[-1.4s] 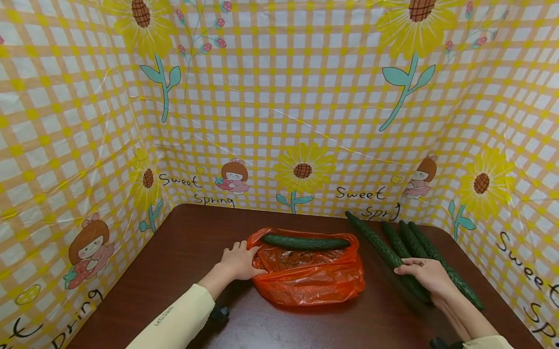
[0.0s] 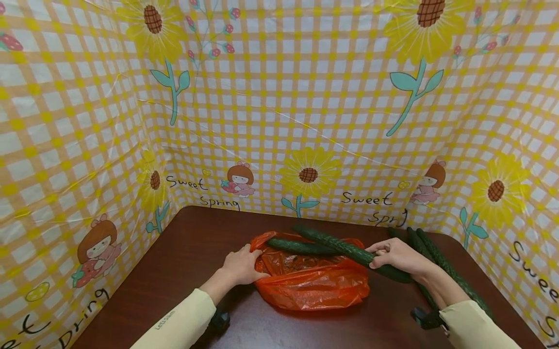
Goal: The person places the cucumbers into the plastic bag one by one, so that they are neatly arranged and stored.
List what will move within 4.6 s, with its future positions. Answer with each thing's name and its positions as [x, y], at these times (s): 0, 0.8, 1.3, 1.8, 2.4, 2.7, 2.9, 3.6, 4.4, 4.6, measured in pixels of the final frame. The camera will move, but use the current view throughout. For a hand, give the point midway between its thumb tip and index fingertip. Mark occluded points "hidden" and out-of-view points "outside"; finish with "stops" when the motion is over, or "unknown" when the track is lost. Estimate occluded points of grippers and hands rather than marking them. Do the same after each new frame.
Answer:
long dark green cucumber: [351, 251] [331, 253] [320, 252] [314, 251] [312, 252] [311, 256] stops
right hand: [381, 257] [359, 255] [350, 254] [346, 252] [345, 254] [345, 257] [345, 259] [355, 263] [365, 264] [365, 263]

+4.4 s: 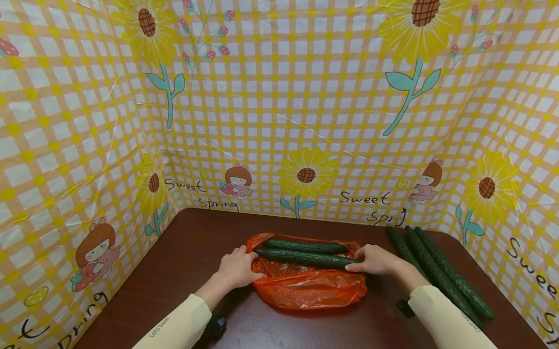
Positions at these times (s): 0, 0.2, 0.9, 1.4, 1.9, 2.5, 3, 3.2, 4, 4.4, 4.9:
right hand: [363, 264] [364, 263] [371, 262] [371, 264] [357, 255] [349, 255] [350, 255] [351, 255] [362, 259] stops

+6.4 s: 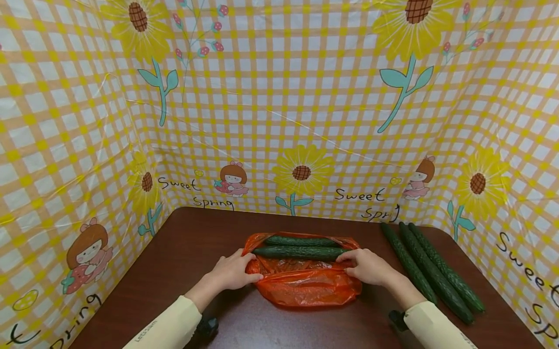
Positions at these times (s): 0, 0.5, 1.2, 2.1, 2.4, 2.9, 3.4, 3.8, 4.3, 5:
right hand: [353, 265] [357, 267] [363, 269] [366, 264] [366, 267] [364, 262] [372, 252] [389, 249] [407, 251] [425, 262]

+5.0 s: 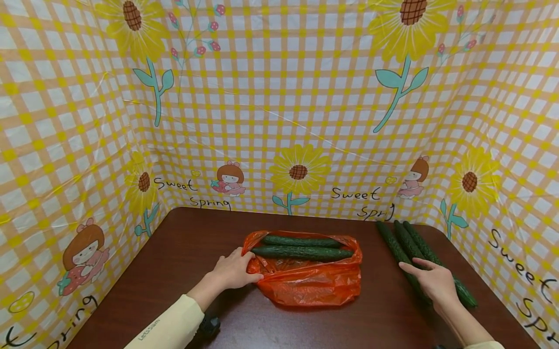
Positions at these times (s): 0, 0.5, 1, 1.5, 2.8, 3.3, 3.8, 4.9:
long dark green cucumber: [401, 258] [401, 258] [401, 258] [401, 258] [399, 264] [398, 263] hidden [383, 248]
right hand: [420, 259] [424, 268] [424, 270] [422, 272] [416, 276] [417, 272] unknown

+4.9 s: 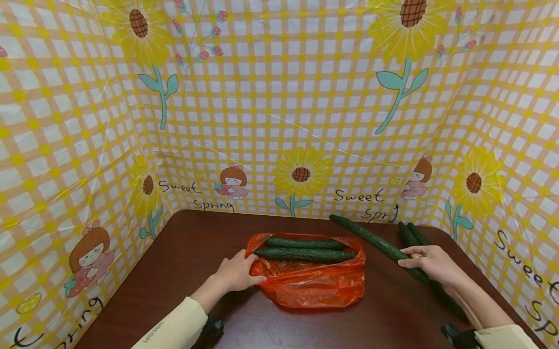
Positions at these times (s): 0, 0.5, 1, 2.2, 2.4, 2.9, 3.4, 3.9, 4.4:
long dark green cucumber: [383, 245] [364, 247] [350, 251] [314, 257] [309, 257] [301, 259] [299, 262] stops
right hand: [411, 253] [399, 253] [386, 256] [351, 257] [347, 257] [338, 258] [338, 261] [341, 265] [353, 268]

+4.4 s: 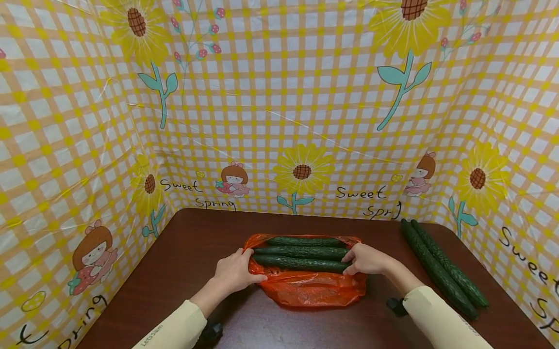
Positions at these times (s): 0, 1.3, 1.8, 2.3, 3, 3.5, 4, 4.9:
right hand: [355, 266] [369, 263] [367, 265] [364, 264] [372, 254] [392, 247] [414, 245] [441, 256]

